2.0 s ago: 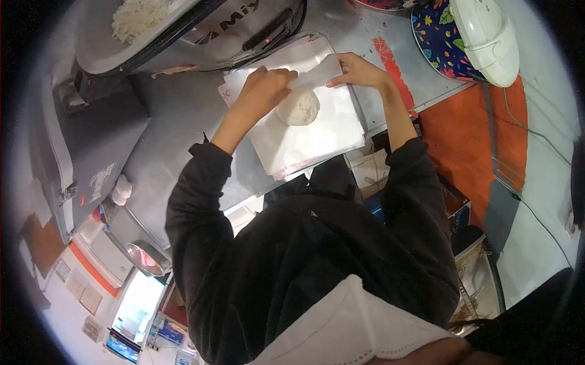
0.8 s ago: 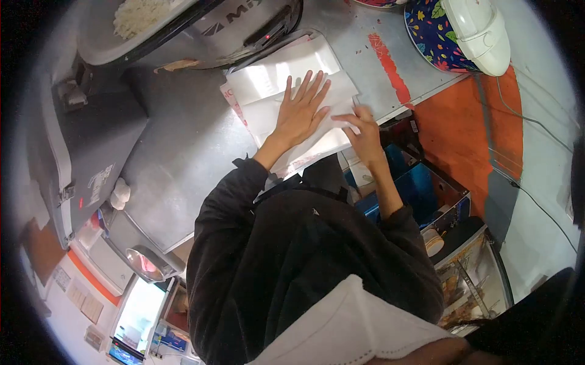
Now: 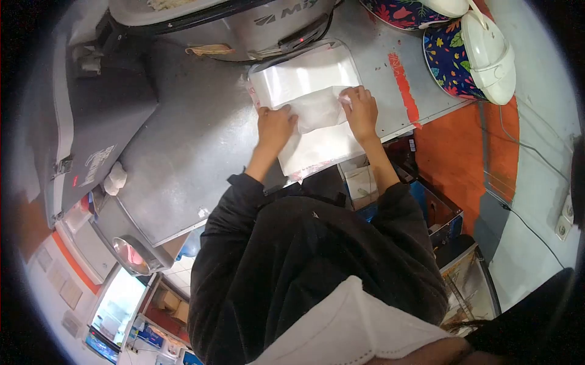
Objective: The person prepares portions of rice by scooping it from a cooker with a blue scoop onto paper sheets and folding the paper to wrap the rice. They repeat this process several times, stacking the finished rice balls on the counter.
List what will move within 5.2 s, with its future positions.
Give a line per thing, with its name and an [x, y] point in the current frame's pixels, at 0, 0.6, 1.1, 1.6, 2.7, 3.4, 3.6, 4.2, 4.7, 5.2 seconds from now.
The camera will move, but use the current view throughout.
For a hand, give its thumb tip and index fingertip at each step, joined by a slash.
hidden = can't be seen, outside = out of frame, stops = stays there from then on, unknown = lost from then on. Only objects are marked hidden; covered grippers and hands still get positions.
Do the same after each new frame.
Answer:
rice portion in white wrapping paper: [318, 110] [317, 114] [316, 115] [314, 117] [280, 130] [122, 162] stops
left hand: [294, 117]/[286, 108] [296, 131]/[295, 119] [291, 122]/[287, 114] [298, 117]/[291, 111] [293, 144]/[263, 120] [127, 156]/[116, 165] [132, 153]/[115, 164] [143, 94]/[112, 93] [184, 37]/[128, 23] [189, 37]/[132, 25]
right hand: [343, 100]/[345, 91] [342, 107]/[336, 101] [338, 99]/[328, 91] [330, 106]/[319, 94] [282, 106]/[266, 113] [215, 126]/[214, 117] [192, 95]/[195, 91] outside outside outside

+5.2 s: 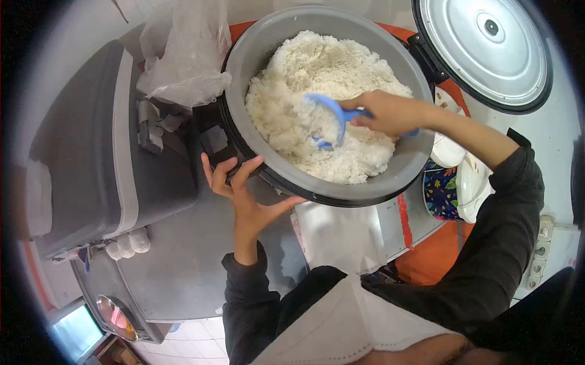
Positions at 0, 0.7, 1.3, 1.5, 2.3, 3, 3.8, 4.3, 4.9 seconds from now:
blue plastic rice scoop: [333, 116] [294, 115] [308, 142] [293, 135] [315, 100] [365, 230] [388, 189] hidden hidden
rice portion in white wrapping paper: hidden hidden hidden hidden hidden [361, 228] [344, 237] stops
left hand: [304, 195]/[259, 157] [304, 195]/[260, 155] [304, 194]/[260, 155] [304, 195]/[260, 155] [303, 195]/[256, 154] [337, 264]/[323, 236] [339, 265]/[333, 252] [384, 261]/[388, 251] [384, 261]/[389, 251]
right hand: [353, 119]/[330, 102] [331, 118]/[290, 94] [352, 168]/[313, 119] [340, 160]/[304, 117] [341, 137]/[324, 115] [381, 248]/[374, 231] [429, 225]/[442, 225] [436, 206]/[436, 192] [396, 249]/[392, 245]

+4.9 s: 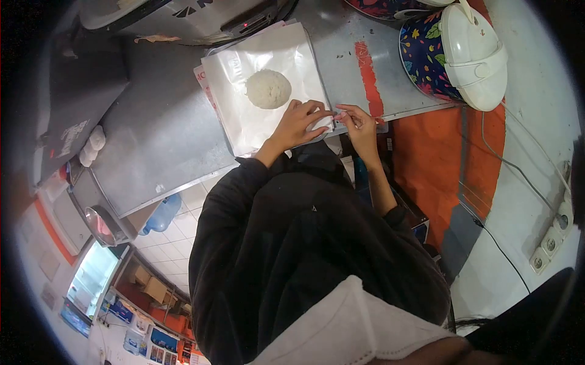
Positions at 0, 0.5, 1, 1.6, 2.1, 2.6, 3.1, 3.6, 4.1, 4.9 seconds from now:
rice portion in white wrapping paper: [268, 89] [266, 89] [268, 89] [275, 77] [266, 90] [266, 103] [267, 98] [266, 91] [266, 93] [270, 95]
left hand: [326, 126]/[332, 112] [321, 130]/[325, 122] [324, 133]/[329, 121] [258, 60]/[263, 44] [268, 69]/[269, 52] [279, 94]/[293, 76] [256, 120]/[253, 104] [243, 95]/[236, 87] [242, 112]/[246, 97] [253, 74]/[250, 71]
right hand: [343, 110]/[338, 104] [267, 55]/[282, 51] [278, 39]/[284, 33] [297, 43]/[299, 40] [315, 98]/[312, 91] [308, 131]/[304, 119] [294, 78]/[301, 73] [293, 75]/[291, 61] [307, 88]/[292, 82] [293, 93]/[282, 82]

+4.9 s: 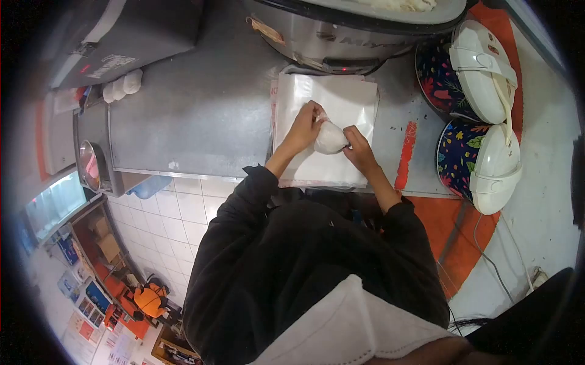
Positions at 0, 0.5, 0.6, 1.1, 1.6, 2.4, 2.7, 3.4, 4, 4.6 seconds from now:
rice portion in white wrapping paper: [330, 138] [314, 127] [305, 131] [138, 114] [159, 71] [145, 78] stops
left hand: [322, 111]/[321, 107] [316, 122]/[313, 112] [315, 140]/[310, 118] [136, 107]/[155, 88] [176, 70]/[152, 64] outside outside outside outside outside
right hand: [345, 143]/[342, 130] [339, 117]/[335, 115] [335, 113]/[322, 108] outside outside outside outside outside outside outside

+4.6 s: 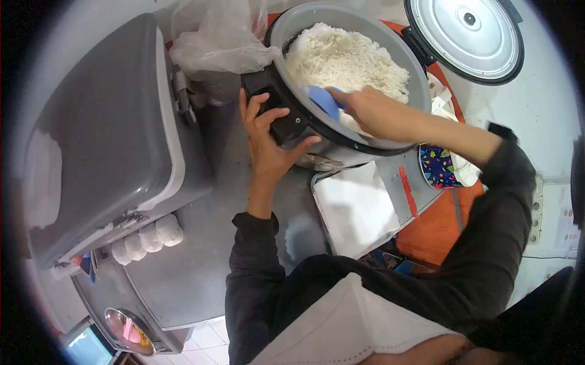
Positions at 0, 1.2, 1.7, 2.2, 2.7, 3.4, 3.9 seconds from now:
blue plastic rice scoop: [323, 100] [426, 190] [365, 208] [442, 186] hidden hidden hidden
rice portion in white wrapping paper: hidden [426, 183] [379, 217] [379, 217] [379, 217] [379, 217] [381, 211]
left hand: [318, 137]/[283, 106] [355, 204]/[342, 183] [354, 238]/[343, 202] [358, 230]/[355, 221] [398, 229]/[399, 220] [396, 228]/[396, 217] [391, 234]/[389, 230]
right hand: [354, 114]/[334, 87] [424, 210]/[410, 195] [380, 209]/[368, 206] [443, 178]/[446, 167] [426, 172]/[424, 165] [400, 220]/[397, 216] [391, 212]/[388, 212]

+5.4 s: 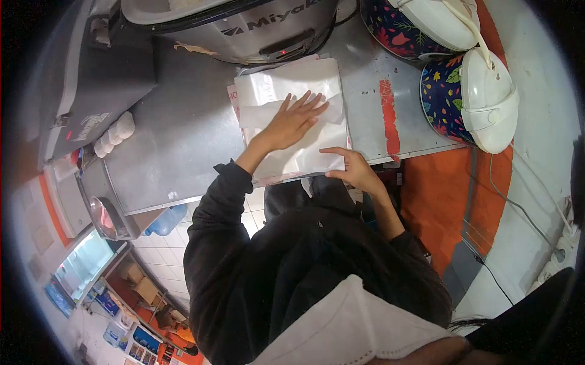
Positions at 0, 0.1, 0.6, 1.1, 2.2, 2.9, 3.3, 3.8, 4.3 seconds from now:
rice portion in white wrapping paper: [295, 123] [295, 124] [293, 133] [297, 120] [303, 122] [305, 128] [264, 135] [185, 145] [145, 116]
left hand: [315, 118]/[325, 103] [317, 120]/[327, 104] [321, 131]/[328, 114] [276, 138]/[277, 118] [277, 135]/[281, 126] [296, 105]/[293, 100] [284, 129]/[272, 118] [202, 147]/[196, 127] [155, 111]/[141, 113]
right hand: [330, 165]/[324, 151] [329, 168]/[323, 151] [331, 167]/[323, 147] [331, 103]/[337, 103] [335, 121]/[326, 110] [326, 127]/[320, 117] [291, 127]/[290, 116] [208, 114]/[208, 108] outside

